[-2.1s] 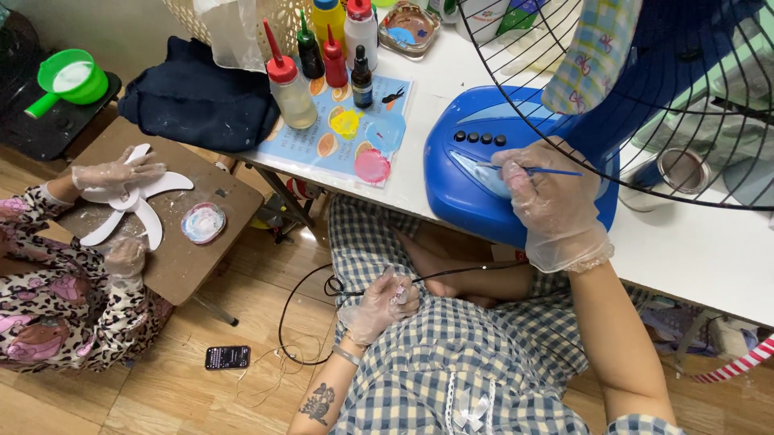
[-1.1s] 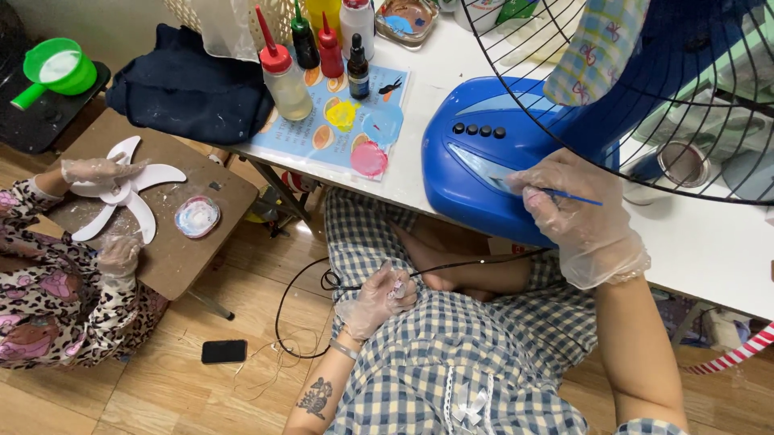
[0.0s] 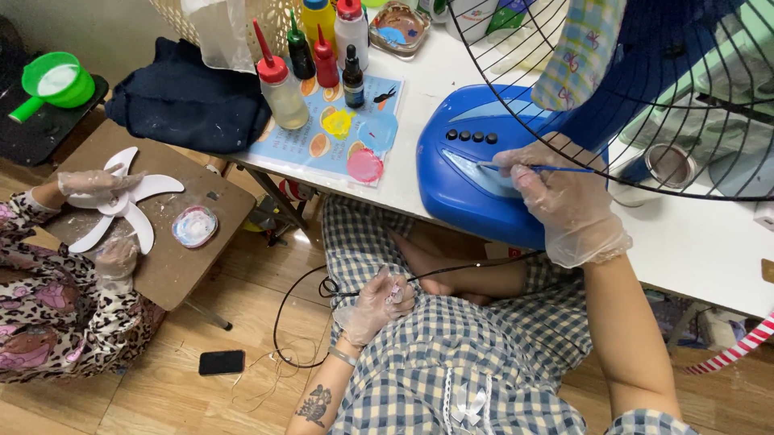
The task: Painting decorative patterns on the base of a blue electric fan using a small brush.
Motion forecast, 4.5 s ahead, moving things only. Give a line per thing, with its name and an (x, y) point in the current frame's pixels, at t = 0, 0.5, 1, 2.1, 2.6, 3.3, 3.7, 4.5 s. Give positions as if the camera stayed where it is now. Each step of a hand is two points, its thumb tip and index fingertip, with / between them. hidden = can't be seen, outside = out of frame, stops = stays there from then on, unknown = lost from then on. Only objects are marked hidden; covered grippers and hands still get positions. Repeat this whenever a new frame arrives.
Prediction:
small blue paintbrush: (538, 167) (511, 173) (535, 192) (402, 119) (410, 115) stops
right hand: (514, 170)/(498, 163) (491, 173)/(479, 167) (519, 193)/(511, 193) (393, 124)/(389, 124) (400, 122)/(393, 125) (398, 116)/(393, 121) (401, 118)/(394, 116) (399, 123)/(393, 129)

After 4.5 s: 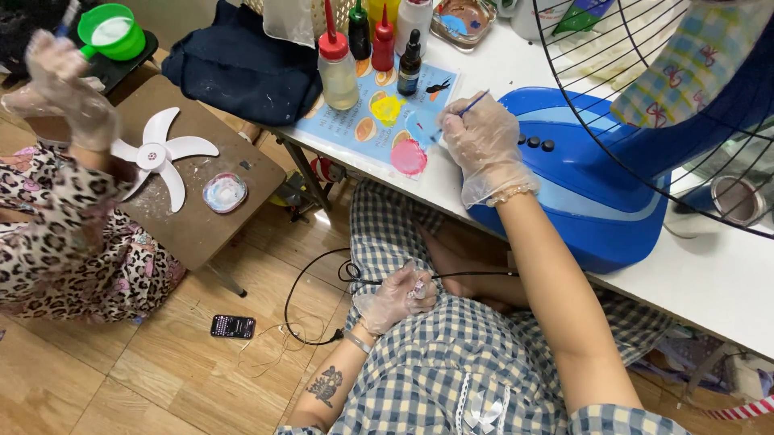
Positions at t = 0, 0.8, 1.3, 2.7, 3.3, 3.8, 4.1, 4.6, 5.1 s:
small blue paintbrush: (461, 112) (456, 116) (463, 110) (584, 197) (580, 197) (585, 196) (590, 198) (580, 194) (556, 182)
right hand: (450, 118)/(442, 123) (443, 119)/(436, 117) (450, 117)/(442, 118) (557, 194)/(544, 184) (548, 192)/(546, 183) (557, 188)/(545, 180) (574, 194)/(553, 191) (551, 182)/(553, 173) (541, 178)/(537, 176)

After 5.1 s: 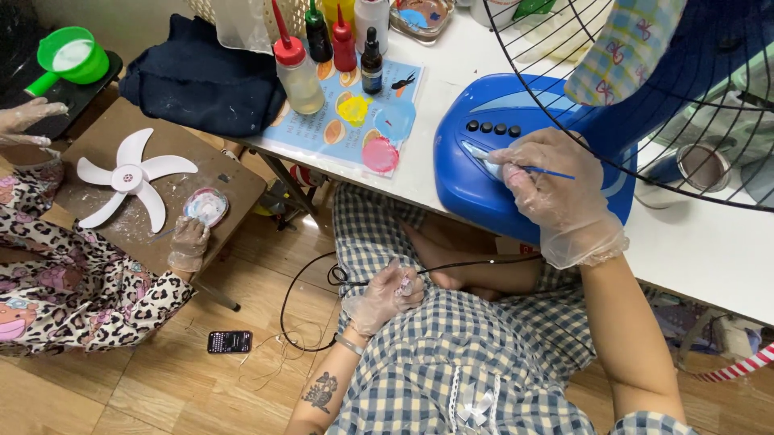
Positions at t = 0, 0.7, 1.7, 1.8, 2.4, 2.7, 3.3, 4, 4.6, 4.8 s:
small blue paintbrush: (522, 167) (528, 164) (570, 199) (568, 198) (580, 193) (562, 179) (560, 169) (638, 207) (697, 245) (699, 249)
right hand: (508, 164)/(504, 162) (516, 162)/(503, 163) (540, 189)/(542, 192) (542, 190)/(542, 196) (555, 186)/(551, 178) (540, 171)/(533, 171) (536, 163)/(532, 168) (627, 191)/(602, 199) (714, 242)/(699, 241) (718, 250)/(703, 242)

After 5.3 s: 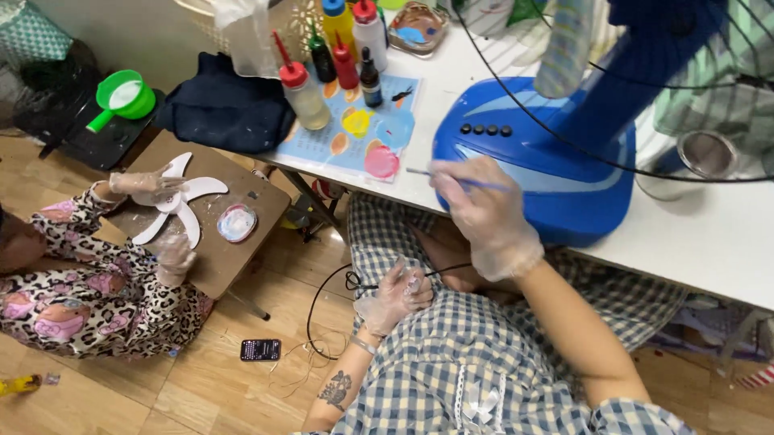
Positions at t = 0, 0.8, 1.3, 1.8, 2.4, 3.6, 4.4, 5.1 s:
small blue paintbrush: (457, 179) (417, 97) (413, 97) (415, 101) (421, 97) (421, 132) outside hidden
right hand: (443, 172)/(432, 173) (406, 94)/(412, 103) (403, 94)/(399, 107) (406, 97)/(416, 111) (412, 97)/(416, 107) (426, 105)/(423, 118) outside/(762, 192) (721, 139)/(753, 142)

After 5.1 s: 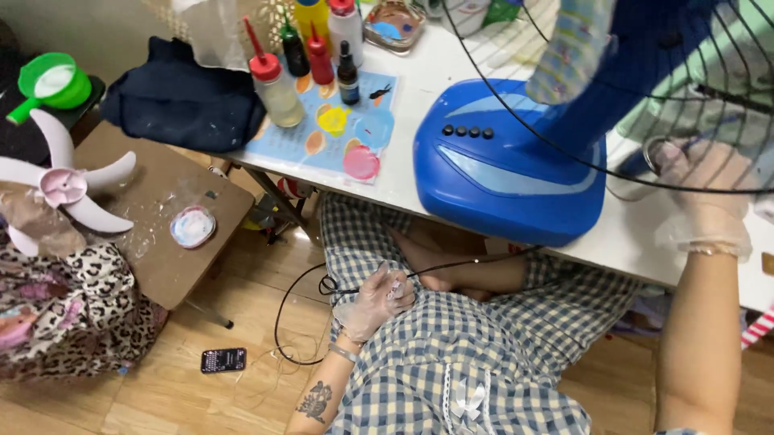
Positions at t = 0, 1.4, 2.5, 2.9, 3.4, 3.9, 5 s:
small blue paintbrush: hidden (399, 95) (413, 92) (414, 90) (414, 87) (406, 94) (401, 96)
right hand: (678, 146)/(704, 149) (390, 92)/(380, 104) (407, 86)/(424, 102) (409, 87)/(417, 102) (404, 83)/(399, 105) (402, 99)/(395, 111) (393, 92)/(388, 111)

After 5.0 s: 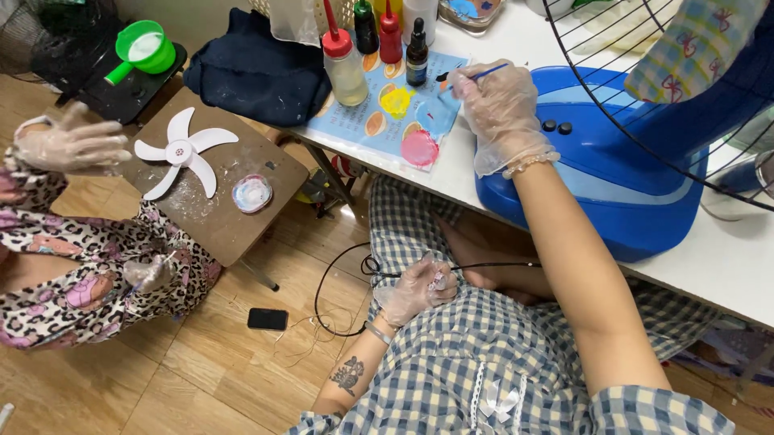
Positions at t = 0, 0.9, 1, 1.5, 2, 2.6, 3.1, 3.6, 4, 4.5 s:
small blue paintbrush: (469, 80) (481, 78) (485, 76) (479, 74) (482, 77) (473, 78) (460, 91) (456, 90) (455, 92) (476, 80)
right hand: (461, 76)/(454, 95) (474, 73)/(486, 98) (478, 73)/(491, 94) (475, 70)/(468, 84) (480, 67)/(487, 98) (451, 68)/(461, 95) (451, 84)/(445, 94) (441, 97)/(440, 93) (440, 94)/(440, 91) (469, 80)/(470, 85)

